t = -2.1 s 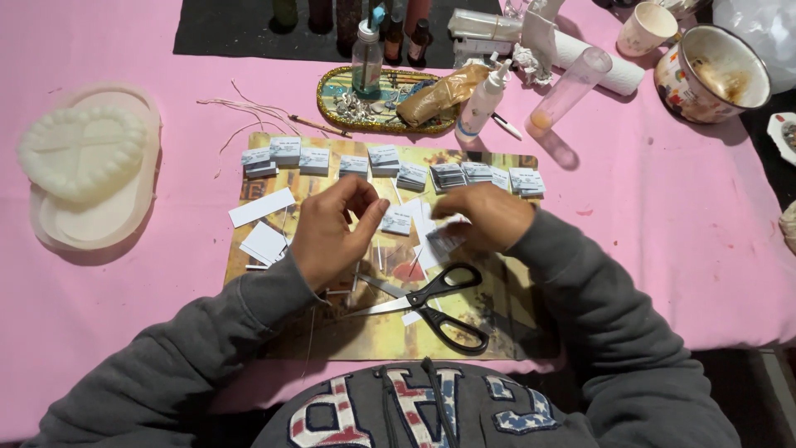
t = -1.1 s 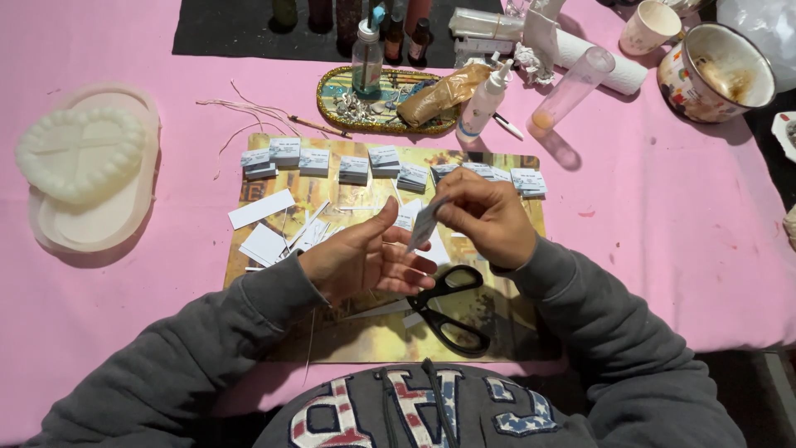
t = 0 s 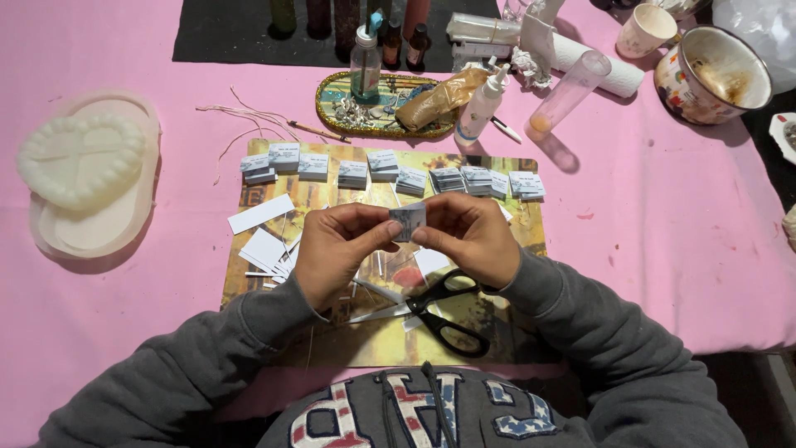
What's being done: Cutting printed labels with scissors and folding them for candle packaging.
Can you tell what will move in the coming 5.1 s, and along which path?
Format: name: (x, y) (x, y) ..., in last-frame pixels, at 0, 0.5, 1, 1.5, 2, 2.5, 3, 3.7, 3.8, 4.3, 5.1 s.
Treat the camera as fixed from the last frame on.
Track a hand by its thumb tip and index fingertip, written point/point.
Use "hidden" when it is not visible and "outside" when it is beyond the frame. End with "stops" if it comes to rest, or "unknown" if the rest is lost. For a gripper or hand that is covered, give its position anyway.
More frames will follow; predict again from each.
folded printed label with colourful logo: (407, 223) (406, 223) (409, 223) (410, 224) (410, 227) (413, 230) (414, 236) (406, 233) (406, 236) (414, 261) (412, 263)
left hand: (392, 228)/(397, 218) (391, 229)/(395, 222) (396, 237)/(397, 229) (396, 238)/(398, 229) (395, 238)/(398, 229) (394, 239)/(399, 230) (396, 244)/(400, 236) (395, 242)/(398, 228) (396, 246)/(398, 236) (400, 259)/(400, 251) (402, 264)/(403, 252)
right hand: (419, 236)/(415, 217) (426, 220)/(420, 209) (426, 221)/(421, 211) (427, 227)/(423, 213) (428, 229)/(426, 219) (427, 230)/(429, 221) (430, 227)/(432, 224) (415, 241)/(419, 235) (413, 248)/(416, 241) (430, 257)/(427, 250) (420, 263)/(428, 254)

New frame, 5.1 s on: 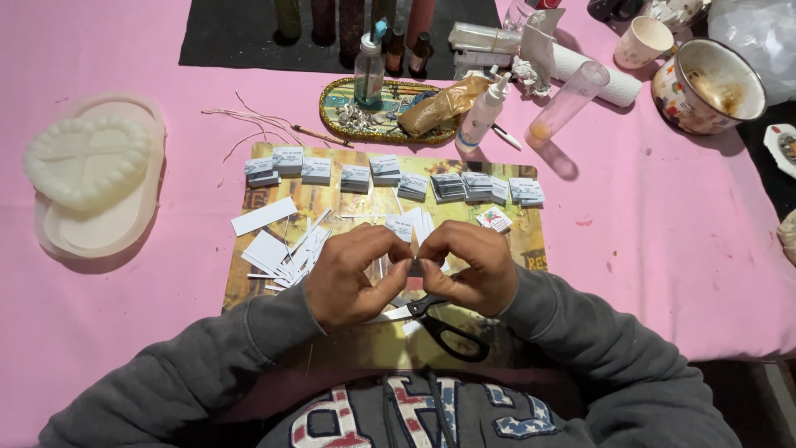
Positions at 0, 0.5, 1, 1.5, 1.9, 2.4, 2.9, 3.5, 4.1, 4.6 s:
folded printed label with colourful logo: (414, 266) (410, 260) (436, 260) (419, 272) (438, 228) (436, 234) stops
folded printed label with colourful logo: (494, 220) (494, 220) (494, 220) (494, 220) (494, 220) (494, 220) (485, 225) (415, 237) (412, 242) (403, 251)
left hand: (404, 268)/(405, 256) (398, 257)/(397, 251) (370, 265)/(366, 258) (399, 275)/(394, 275) (394, 260)/(386, 261) (396, 246)/(386, 251) (402, 250)/(393, 255) (413, 262)/(414, 201) (409, 249)/(406, 222) (391, 261)/(387, 250)
right hand: (422, 266)/(429, 258) (420, 259)/(425, 257) (455, 254)/(460, 262) (418, 280)/(416, 276) (464, 223)/(464, 223) (478, 248)/(482, 243) (479, 234)/(495, 211) (448, 220)/(412, 215) (444, 233)/(415, 233) (418, 265)/(409, 257)

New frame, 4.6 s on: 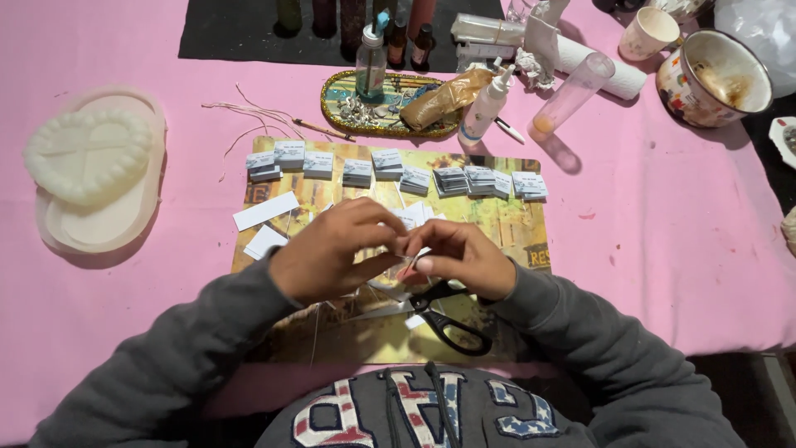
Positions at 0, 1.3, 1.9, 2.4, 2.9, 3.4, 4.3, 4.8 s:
left hand: (394, 261)/(391, 250) (404, 250)/(411, 254) (266, 177)/(251, 157) (260, 183)/(247, 167) (258, 176)/(246, 164) (259, 173)/(249, 140) (273, 180)/(261, 149) (334, 208)/(332, 187)
right hand: (422, 265)/(412, 256) (405, 270)/(397, 251) (406, 276)/(397, 263) (412, 279)/(394, 265) (406, 282)/(393, 272) stops

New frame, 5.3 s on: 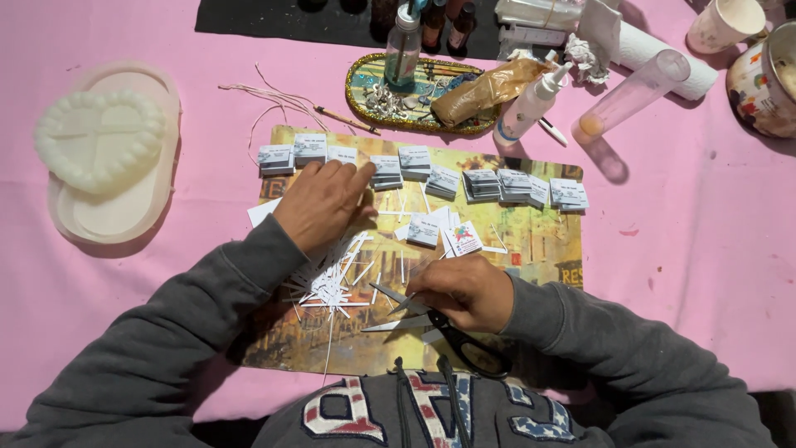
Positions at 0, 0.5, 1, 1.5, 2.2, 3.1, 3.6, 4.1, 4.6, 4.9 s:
small stack of folded labels: (537, 192) (537, 192) (537, 192) (537, 192) (582, 203) (578, 206) (524, 231) (458, 222) (425, 272) (424, 294)
left hand: (375, 211)/(368, 165) (382, 230)/(373, 169) (407, 218)/(382, 158) (485, 234)/(495, 192) (522, 190)/(533, 164) (560, 201)/(554, 188) (523, 230)/(515, 213) (450, 244)/(456, 204) (421, 307)/(428, 274) (432, 323)/(439, 279)
right hand: (428, 304)/(415, 293) (440, 229)/(445, 216) (442, 230)/(442, 200) (530, 248)/(538, 237) (603, 205)/(621, 188) (607, 209)/(608, 204) (546, 227)/(547, 223) (482, 210)/(474, 208) (458, 241)/(431, 259) (439, 285)/(425, 276)

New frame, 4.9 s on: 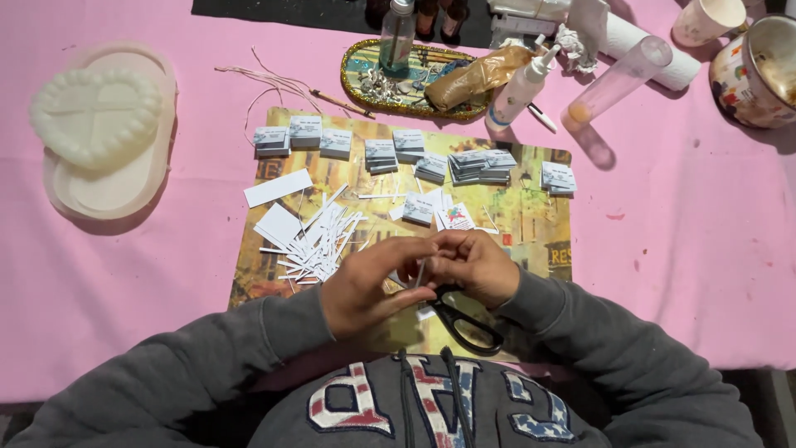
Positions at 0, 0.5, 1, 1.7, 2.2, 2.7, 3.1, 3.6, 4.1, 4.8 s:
small stack of folded labels: (419, 270) (420, 270) (413, 251) (386, 295) (375, 251) (396, 238) (370, 224) (369, 223) (384, 240) (389, 251)
small stack of folded labels: (336, 143) (336, 143) (336, 143) (332, 143) (369, 192) (417, 204) (399, 193) (395, 189) (412, 211) hidden
small stack of folded labels: (418, 209) (418, 209) (418, 209) (418, 209) (417, 211) (416, 212) (416, 213) (445, 213) (425, 225) (420, 237)
left hand: (427, 293)/(434, 249) (421, 279)/(429, 237) (412, 255)/(417, 227) (400, 290)/(401, 300) (366, 208)/(399, 235) (401, 202)/(424, 213) (387, 196)/(405, 190) (382, 192)/(400, 194) (405, 217)/(428, 207) (407, 228)/(433, 232)
right hand: (434, 261)/(420, 253) (422, 308)/(432, 272) (431, 293)/(433, 263) (341, 150)/(353, 136) (394, 190)/(384, 176) (435, 222)/(430, 201) (416, 239)/(424, 210) (467, 212)/(462, 204) (441, 243)/(442, 237) (421, 267)/(438, 251)

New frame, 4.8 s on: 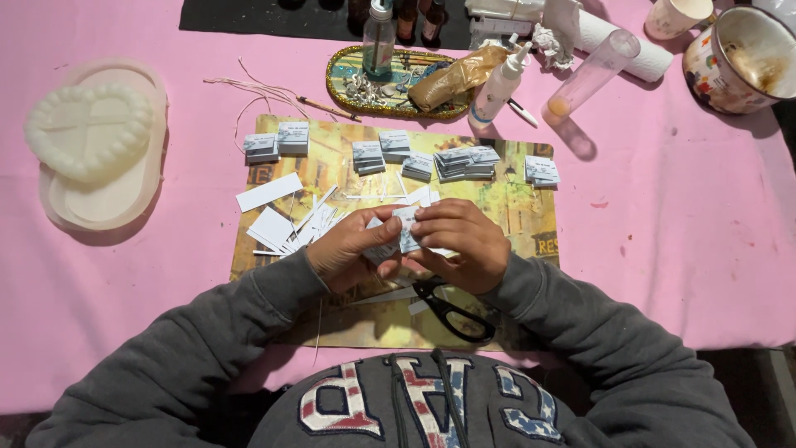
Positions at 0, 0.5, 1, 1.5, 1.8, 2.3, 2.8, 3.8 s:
small stack of folded labels: (379, 243) (384, 238) (385, 233) hidden hidden hidden hidden (373, 216)
small stack of folded labels: (261, 148) (261, 148) (261, 148) (261, 148) (263, 148) (257, 151) (396, 204) (403, 222)
left hand: (395, 218)/(421, 223) (384, 188)/(425, 216) (366, 181)/(414, 214) (375, 184)/(389, 213) (265, 143)/(246, 117) (246, 152)/(242, 140) (366, 223)/(372, 210) (343, 162)/(402, 199)
right hand: (410, 256)/(426, 239) (407, 262)/(425, 234) (387, 258)/(394, 234) (418, 226)/(412, 213) (414, 239)/(406, 224) (413, 243)/(403, 228) (426, 214)/(411, 192) (426, 216)/(419, 202)

